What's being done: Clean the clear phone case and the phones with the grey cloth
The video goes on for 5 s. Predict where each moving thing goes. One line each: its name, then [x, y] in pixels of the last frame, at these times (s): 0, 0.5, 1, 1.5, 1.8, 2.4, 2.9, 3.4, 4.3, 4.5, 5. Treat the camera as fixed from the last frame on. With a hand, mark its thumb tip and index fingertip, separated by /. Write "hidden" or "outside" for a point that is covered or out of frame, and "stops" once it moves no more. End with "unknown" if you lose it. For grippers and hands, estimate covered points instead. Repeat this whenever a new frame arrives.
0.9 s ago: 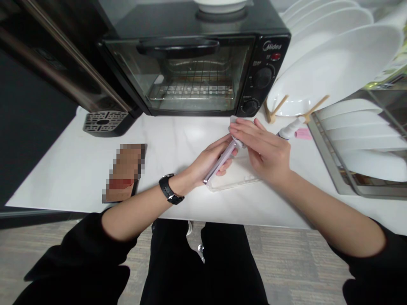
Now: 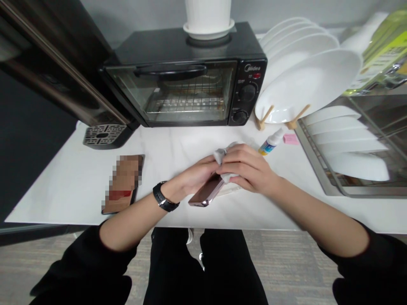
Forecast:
pink smartphone: [211, 185] [238, 133] [215, 155] [218, 155] [214, 159] [219, 150] [221, 162] [220, 162] [220, 161] [223, 161] [223, 158]
grey cleaning cloth: [226, 164] [258, 140] [262, 137] [234, 160] [224, 158] [214, 170] [231, 155] [215, 177] [228, 163] [233, 162] [227, 170]
left hand: [238, 165]/[228, 168] [225, 166]/[235, 145] [222, 156]/[236, 133] [213, 159]/[227, 143] [212, 161]/[222, 150] [222, 156]/[228, 146] [219, 161]/[228, 153] [223, 164]/[227, 155] [218, 163]/[229, 150] [219, 161]/[234, 145] [218, 160]/[230, 148]
right hand: [226, 186]/[214, 172] [245, 137]/[244, 146] [272, 123]/[254, 128] [236, 166]/[220, 157] [229, 168]/[215, 153] [221, 180]/[199, 171] [236, 159]/[222, 133] [222, 176]/[206, 156] [229, 172]/[220, 141] [229, 171]/[227, 136] [226, 178]/[216, 151]

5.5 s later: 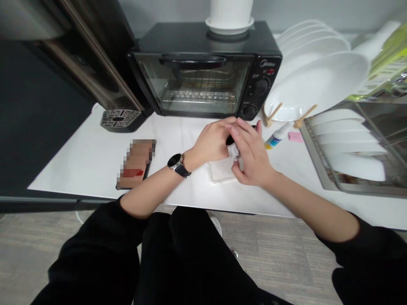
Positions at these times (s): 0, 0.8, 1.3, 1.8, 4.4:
pink smartphone: [233, 139] [224, 141] [231, 142] hidden [224, 143]
grey cleaning cloth: [234, 151] [231, 143] [238, 142] [229, 150] [228, 151]
right hand: [233, 161]/[232, 132] [231, 153]/[228, 120] [236, 152]/[234, 117] [231, 153]/[226, 127] [231, 152]/[225, 126]

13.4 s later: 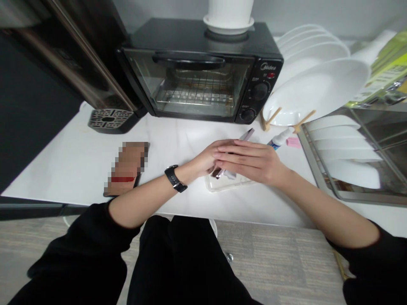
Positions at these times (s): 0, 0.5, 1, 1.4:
pink smartphone: [231, 155] [258, 125] [226, 147] [229, 154]
grey cleaning cloth: [230, 171] [275, 133] [264, 128] [253, 142]
left hand: [235, 148]/[242, 145] [230, 120]/[232, 109] [232, 121]/[243, 134] [221, 131]/[245, 134]
right hand: [231, 166]/[215, 170] [267, 124]/[270, 119] [277, 108]/[257, 121] [246, 139]/[247, 131]

